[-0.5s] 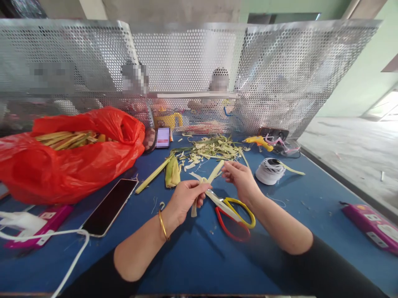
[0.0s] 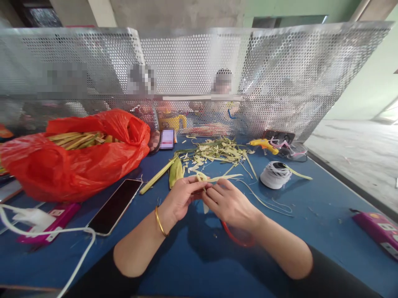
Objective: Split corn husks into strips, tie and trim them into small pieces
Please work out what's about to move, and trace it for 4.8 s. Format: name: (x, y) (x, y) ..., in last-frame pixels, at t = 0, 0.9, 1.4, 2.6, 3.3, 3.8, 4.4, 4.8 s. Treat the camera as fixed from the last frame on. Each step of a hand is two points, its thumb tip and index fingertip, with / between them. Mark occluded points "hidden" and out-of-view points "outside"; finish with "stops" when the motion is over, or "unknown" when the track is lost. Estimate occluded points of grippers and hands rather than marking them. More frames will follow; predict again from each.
knotted pale corn husk strips: (205, 180) (202, 178) (202, 179) (208, 185) (214, 193) (210, 184) (206, 180) (204, 180)
left hand: (212, 183)/(209, 183) (210, 175)/(206, 183) (210, 174)/(206, 185) (218, 187)/(209, 190) (220, 188)/(216, 199) (217, 185)/(216, 186) (213, 184)/(208, 178) (213, 183)/(208, 179)
right hand: (206, 198)/(204, 198) (213, 183)/(217, 192) (219, 184)/(219, 186) (213, 193)/(221, 204) (213, 182)/(218, 188) (230, 169)/(229, 173) (211, 192)/(213, 202) (212, 197)/(215, 205)

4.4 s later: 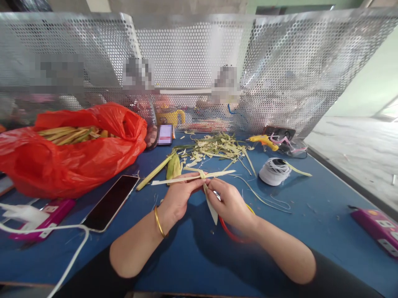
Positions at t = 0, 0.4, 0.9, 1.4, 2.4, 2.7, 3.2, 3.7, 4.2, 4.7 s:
knotted pale corn husk strips: (203, 176) (202, 177) (200, 173) (203, 179) (209, 188) (214, 196) (214, 194) (203, 180) (215, 196) (205, 181)
left hand: (210, 181)/(206, 175) (210, 180)/(205, 176) (206, 175)/(204, 175) (207, 174)/(206, 183) (216, 184)/(211, 195) (223, 192)/(216, 201) (224, 196)/(217, 207) (211, 178)/(207, 182) (223, 200)/(218, 213) (210, 180)/(208, 185)
right hand: (208, 189)/(210, 199) (210, 194)/(213, 202) (210, 182)/(215, 184) (211, 176)/(212, 191) (220, 167)/(223, 184) (212, 179)/(212, 183) (212, 179)/(214, 185) (208, 193)/(217, 205) (208, 187)/(209, 192) (214, 184)/(212, 188)

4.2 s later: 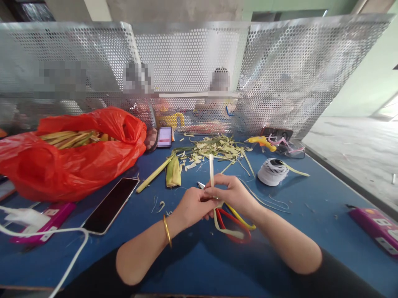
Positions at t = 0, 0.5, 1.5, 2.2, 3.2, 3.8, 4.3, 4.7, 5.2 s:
knotted pale corn husk strips: (214, 197) (203, 182) (200, 183) (207, 181) (204, 186) (212, 182) (204, 180) (207, 179) (207, 181)
left hand: (222, 201)/(216, 213) (208, 181)/(206, 186) (212, 183)/(206, 186) (212, 184)/(210, 183) (212, 185)/(210, 185) (219, 190)/(217, 186) (208, 183)/(199, 179) (209, 187)/(202, 183) (210, 189)/(205, 185)
right hand: (206, 188)/(207, 193) (212, 185)/(210, 189) (204, 193)/(201, 196) (213, 180)/(213, 188) (211, 188)/(204, 190) (214, 180)/(218, 187) (221, 188)/(211, 191) (214, 177)/(217, 190) (211, 184)/(219, 195)

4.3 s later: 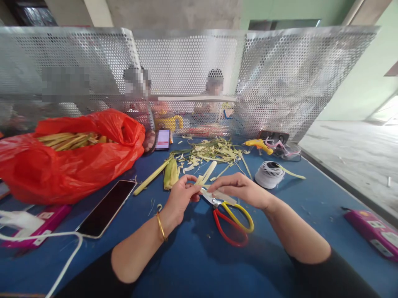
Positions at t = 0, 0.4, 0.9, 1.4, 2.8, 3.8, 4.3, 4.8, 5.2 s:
knotted pale corn husk strips: (201, 182) (205, 181) (205, 183) (206, 186) (217, 209) (199, 179) stops
left hand: (205, 185)/(197, 181) (206, 189)/(199, 185) (207, 191)/(202, 187) (210, 194)/(203, 190) (224, 215)/(219, 223) (208, 182)/(204, 185) (203, 184)/(203, 182) (202, 183)/(202, 183) (206, 179)/(201, 186)
right hand: (218, 190)/(208, 193) (211, 179)/(214, 192) (209, 186)/(216, 197) (210, 188)/(215, 199) (213, 174)/(216, 182) (208, 190)/(205, 193) (195, 218)/(201, 222) (204, 185)/(206, 187) (204, 193)/(214, 205)

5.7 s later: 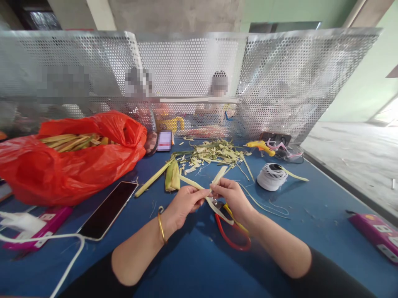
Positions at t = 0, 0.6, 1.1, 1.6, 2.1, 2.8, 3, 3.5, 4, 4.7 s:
knotted pale corn husk strips: (209, 191) (212, 202) (203, 181) (202, 183) (200, 181) (203, 186) (204, 190) (215, 205) (209, 195) (212, 163)
left hand: (215, 189)/(209, 201) (221, 203)/(211, 217) (212, 187)/(210, 184) (210, 186)/(208, 181) (202, 182)/(205, 181) (209, 182)/(206, 195) (208, 179)/(210, 200) (216, 207)/(208, 221) (217, 190)/(213, 205) (222, 167)/(220, 165)
right hand: (209, 184)/(214, 193) (207, 191)/(208, 197) (209, 189)/(212, 198) (200, 197)/(209, 210) (206, 191)/(215, 205) (206, 198)/(207, 207) (219, 176)/(215, 179) (210, 186)/(219, 196) (213, 183)/(211, 188) (212, 179)/(209, 185)

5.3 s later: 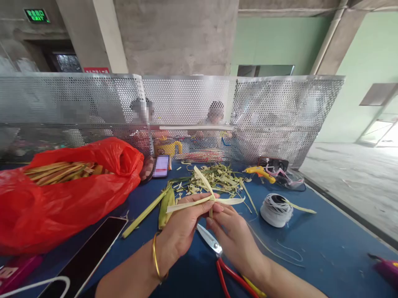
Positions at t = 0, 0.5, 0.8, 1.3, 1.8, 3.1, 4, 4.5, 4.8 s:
knotted pale corn husk strips: (211, 199) (208, 198) (211, 204) (216, 218) (224, 237) (209, 205) (207, 197) (216, 202) (210, 200)
left hand: (220, 202)/(218, 200) (216, 197)/(216, 201) (219, 199)/(216, 215) (225, 215)/(225, 227) (236, 243)/(223, 257) (215, 204)/(216, 209) (216, 199)/(216, 202) (223, 206)/(223, 205) (214, 200)/(213, 199)
right hand: (208, 218)/(208, 234) (215, 208)/(218, 223) (218, 195)/(217, 209) (225, 190)/(224, 198) (212, 208)/(222, 219) (219, 210)/(218, 217) (207, 227)/(201, 225) (220, 198)/(223, 208) (217, 197)/(219, 206)

